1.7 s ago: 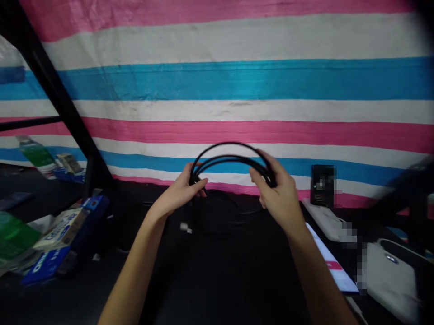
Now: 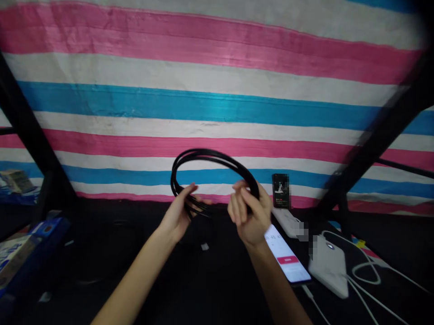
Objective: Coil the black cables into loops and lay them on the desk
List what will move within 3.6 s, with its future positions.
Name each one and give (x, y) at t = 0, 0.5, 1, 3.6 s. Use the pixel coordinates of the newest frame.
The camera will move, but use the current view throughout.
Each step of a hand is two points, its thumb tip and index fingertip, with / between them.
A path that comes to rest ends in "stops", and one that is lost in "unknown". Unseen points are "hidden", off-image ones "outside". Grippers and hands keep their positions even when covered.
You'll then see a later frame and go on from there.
black cable: (214, 181) (193, 195) (201, 221) (192, 228)
black cable: (102, 253) (102, 253) (102, 253) (138, 211)
left hand: (195, 183)/(198, 189) (182, 183)/(167, 198) unknown
right hand: (237, 188)/(230, 186) (210, 189)/(208, 196) (209, 211)/(209, 215) (206, 199)/(208, 176)

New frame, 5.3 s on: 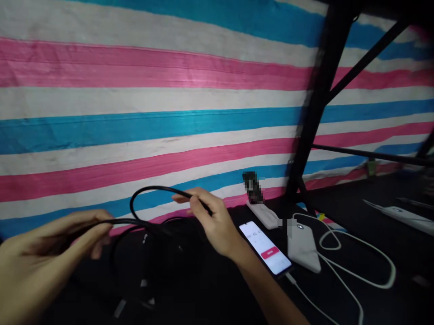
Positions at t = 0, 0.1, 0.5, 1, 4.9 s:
black cable: (149, 230) (152, 236) (165, 252) (176, 241) (131, 246)
right hand: (190, 196)/(174, 199) (182, 203)/(165, 206) (173, 223)/(162, 222) (176, 224)/(177, 205) (181, 205)/(164, 234)

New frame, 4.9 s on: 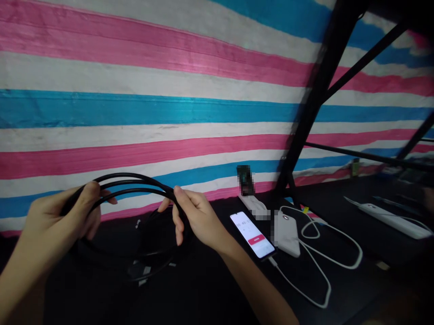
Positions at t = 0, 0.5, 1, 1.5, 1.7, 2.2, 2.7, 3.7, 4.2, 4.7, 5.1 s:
black cable: (125, 221) (152, 218) (163, 155) (152, 173) (154, 198) (159, 212) (171, 220) (155, 192) (171, 193) (164, 183) (165, 194)
right hand: (176, 187)/(158, 213) (197, 171)/(188, 186) (297, 151)/(281, 157) (260, 149)/(242, 153) (203, 169)/(188, 172) (166, 203)/(164, 189) (168, 209)/(160, 204) (189, 176)/(185, 185) (203, 176)/(216, 198) (188, 180)/(199, 201) (180, 184)/(183, 176)

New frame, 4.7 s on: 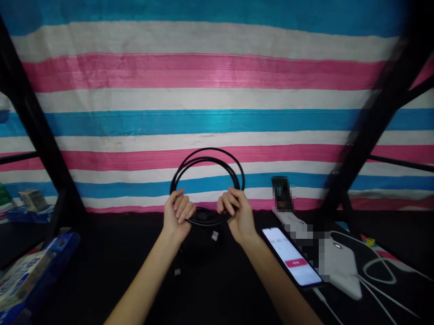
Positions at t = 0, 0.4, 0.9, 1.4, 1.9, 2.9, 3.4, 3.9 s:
black cable: (207, 187) (207, 197) (205, 196) (203, 210) (204, 222) (187, 211) (202, 211) (190, 204)
left hand: (185, 190)/(173, 211) (186, 188)/(170, 206) (183, 190)/(171, 213) (187, 208)/(186, 197) (193, 212)/(190, 216) (174, 187)/(176, 192) (185, 194)/(181, 210) (207, 202)/(205, 199)
right hand: (230, 187)/(239, 208) (223, 189)/(223, 182) (234, 182)/(226, 184) (215, 200)/(216, 195) (216, 215)/(217, 209) (206, 208)/(202, 214) (232, 191)/(222, 203) (236, 217)/(229, 218)

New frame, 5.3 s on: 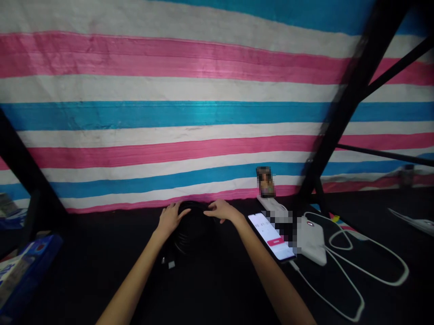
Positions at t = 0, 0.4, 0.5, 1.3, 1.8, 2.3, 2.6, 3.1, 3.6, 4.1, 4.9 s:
black cable: (194, 233) (194, 233) (194, 233) (180, 234) (142, 243) (103, 242) (108, 238) stops
black cable: (195, 221) (197, 221) (196, 220) (184, 224) (146, 236) (105, 237) (103, 239) (101, 231) (84, 232) (65, 223) (198, 189)
black cable: (194, 237) (194, 237) (194, 237) (180, 238) (142, 247) (102, 246) (108, 242) stops
left hand: (188, 207)/(183, 200) (186, 209)/(181, 202) (186, 210)/(181, 203) (182, 195)/(176, 182) (167, 256)/(159, 235) (124, 243)/(121, 239) (128, 241)/(121, 237) (122, 233)/(115, 239) (97, 221)/(97, 225) (111, 214)/(119, 206) (189, 193)/(185, 173)
right hand: (204, 214)/(208, 211) (208, 217)/(210, 216) (207, 217)/(209, 216) (194, 224)/(195, 218) (195, 212)/(189, 219) (196, 217)/(192, 221) (196, 218)/(191, 221) (196, 218)/(191, 220) (195, 218)/(191, 221) (179, 204)/(166, 218) (206, 185)/(190, 179)

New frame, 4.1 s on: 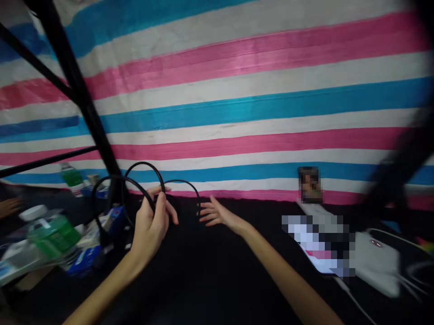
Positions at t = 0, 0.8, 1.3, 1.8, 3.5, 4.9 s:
black cable: (139, 197) (230, 184) (217, 175) (215, 176) (230, 183) (224, 208)
left hand: (165, 195)/(168, 190) (221, 186)/(218, 168) (162, 164)/(162, 165) (154, 161)/(151, 164) unknown
right hand: (211, 196)/(199, 207) (238, 180)/(223, 174) (284, 157)/(269, 159) (301, 157)/(287, 162) (246, 191)/(255, 207) (223, 192)/(229, 200)

